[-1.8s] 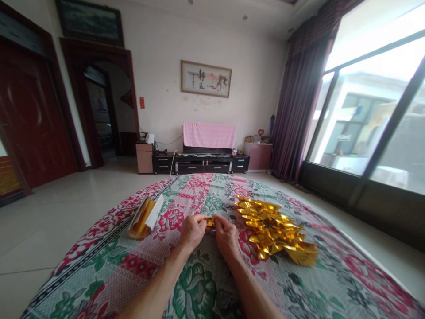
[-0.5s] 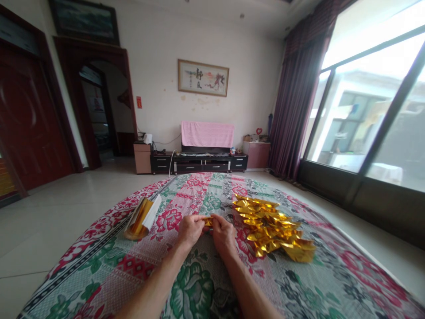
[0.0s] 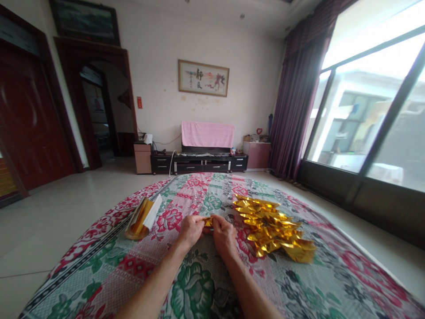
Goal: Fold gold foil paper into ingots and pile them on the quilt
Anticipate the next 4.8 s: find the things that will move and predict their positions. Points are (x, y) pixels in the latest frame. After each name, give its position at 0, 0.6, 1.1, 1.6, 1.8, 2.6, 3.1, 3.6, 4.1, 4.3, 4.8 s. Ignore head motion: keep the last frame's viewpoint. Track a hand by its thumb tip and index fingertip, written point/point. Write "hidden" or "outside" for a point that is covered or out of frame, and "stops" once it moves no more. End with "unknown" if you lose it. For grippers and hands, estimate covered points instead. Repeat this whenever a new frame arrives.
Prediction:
left hand: (203, 222)/(208, 216) (200, 220)/(205, 215) (201, 222)/(206, 218) (200, 221)/(204, 219) (200, 221)/(205, 220) (200, 221)/(204, 217) (199, 220)/(204, 217) (200, 218)/(204, 215) (201, 219)/(205, 224) (200, 221)/(203, 230) (202, 217)/(202, 228)
right hand: (215, 218)/(209, 216) (214, 219)/(207, 218) (214, 219)/(208, 217) (213, 219)/(209, 217) (214, 219)/(210, 217) (216, 219)/(212, 217) (215, 218)/(211, 217) (215, 219)/(211, 216) (216, 220)/(211, 221) (216, 221)/(211, 226) (218, 216)/(213, 225)

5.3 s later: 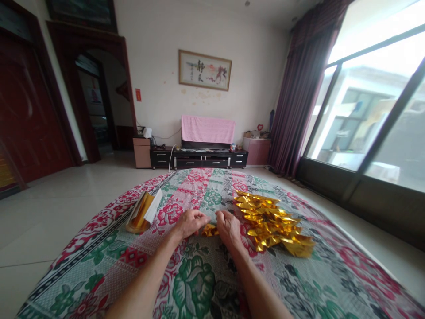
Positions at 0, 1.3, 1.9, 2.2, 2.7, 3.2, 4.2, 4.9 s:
small gold foil ingot: (210, 229) (210, 217) (208, 215) (208, 216) (209, 214) (215, 218) hidden hidden
left hand: (210, 218)/(207, 223) (204, 215)/(203, 216) (201, 214)/(204, 214) (202, 213)/(204, 213) (203, 214)/(204, 214) (208, 217)/(208, 219) (247, 214)/(249, 216) (240, 216)/(242, 219)
right hand: (222, 212)/(215, 219) (220, 212)/(213, 217) (217, 215)/(211, 216) (217, 215)/(211, 218) (218, 214)/(213, 213) (228, 212)/(220, 208) (290, 229)/(280, 220) (274, 241)/(262, 233)

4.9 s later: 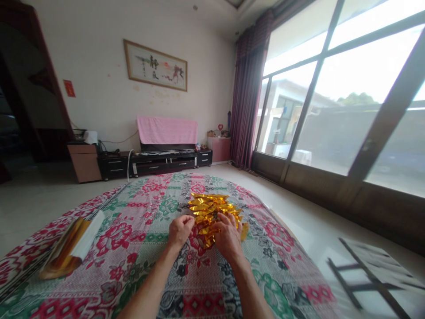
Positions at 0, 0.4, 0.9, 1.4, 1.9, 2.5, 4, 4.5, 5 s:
long gold foil ingot: hidden hidden hidden hidden (197, 216) (190, 210) (192, 211) (195, 212) (185, 208)
left hand: (192, 219)/(195, 221) (192, 220)/(195, 222) (190, 219)/(193, 221) (187, 226)/(188, 231) (188, 220)/(193, 207) (189, 221)/(194, 214) (192, 216)/(195, 211) (185, 214)/(184, 208) (182, 213)/(179, 204)
right hand: (220, 234)/(211, 229) (216, 229)/(209, 230) (218, 226)/(210, 229) (216, 220)/(214, 227) (208, 217)/(202, 220) (197, 213)/(194, 217) (202, 215)/(197, 216) (214, 215)/(212, 219) (215, 217)/(212, 220)

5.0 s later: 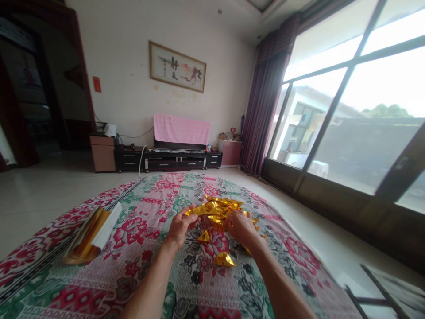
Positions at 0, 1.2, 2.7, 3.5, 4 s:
small gold foil ingot: (205, 237) (205, 237) (204, 237) (199, 228) (211, 246)
long gold foil ingot: (201, 211) (214, 222) (222, 229) stops
left hand: (198, 215)/(194, 205) (214, 227)/(215, 217) (202, 233)/(197, 238) (191, 236)/(191, 239) (199, 246)/(202, 252)
right hand: (231, 224)/(227, 227) (230, 225)/(224, 218) (237, 235)/(231, 230) (211, 230)/(205, 224) (221, 245)/(214, 243)

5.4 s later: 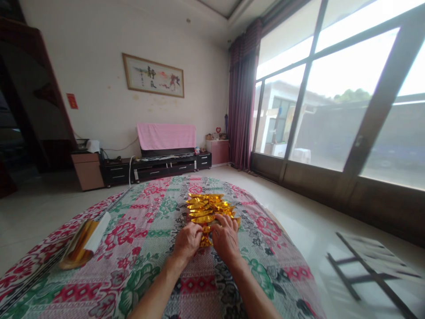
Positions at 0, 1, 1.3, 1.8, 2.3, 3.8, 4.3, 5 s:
boat-shaped gold foil ingot: (205, 242) (205, 242) (205, 242) (205, 242) (205, 242) (206, 234) stops
right hand: (214, 230)/(210, 232) (216, 231)/(210, 226) (215, 227)/(210, 228) (214, 227)/(211, 227) (217, 231)/(210, 223) (213, 237)/(206, 231) (213, 236)/(209, 239) (215, 232)/(211, 234)

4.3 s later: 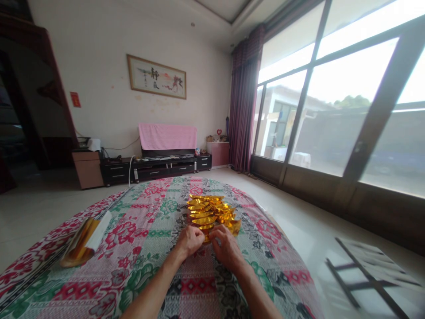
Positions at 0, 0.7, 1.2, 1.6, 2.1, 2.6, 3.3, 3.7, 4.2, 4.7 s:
left hand: (203, 235)/(204, 242) (202, 232)/(202, 239) (202, 232)/(202, 240) (188, 228)/(190, 236) (158, 240)/(163, 241) (156, 241)/(161, 236) (154, 236)/(159, 233) (151, 236)/(155, 232) (150, 234)/(155, 229) (96, 228)/(98, 221)
right hand: (214, 237)/(210, 240) (215, 234)/(212, 235) (216, 235)/(212, 234) (204, 232)/(200, 234) (162, 245)/(157, 246) (162, 238)/(156, 240) (167, 237)/(159, 236) (166, 239)/(161, 235) (166, 237)/(161, 235) (156, 243)/(147, 235)

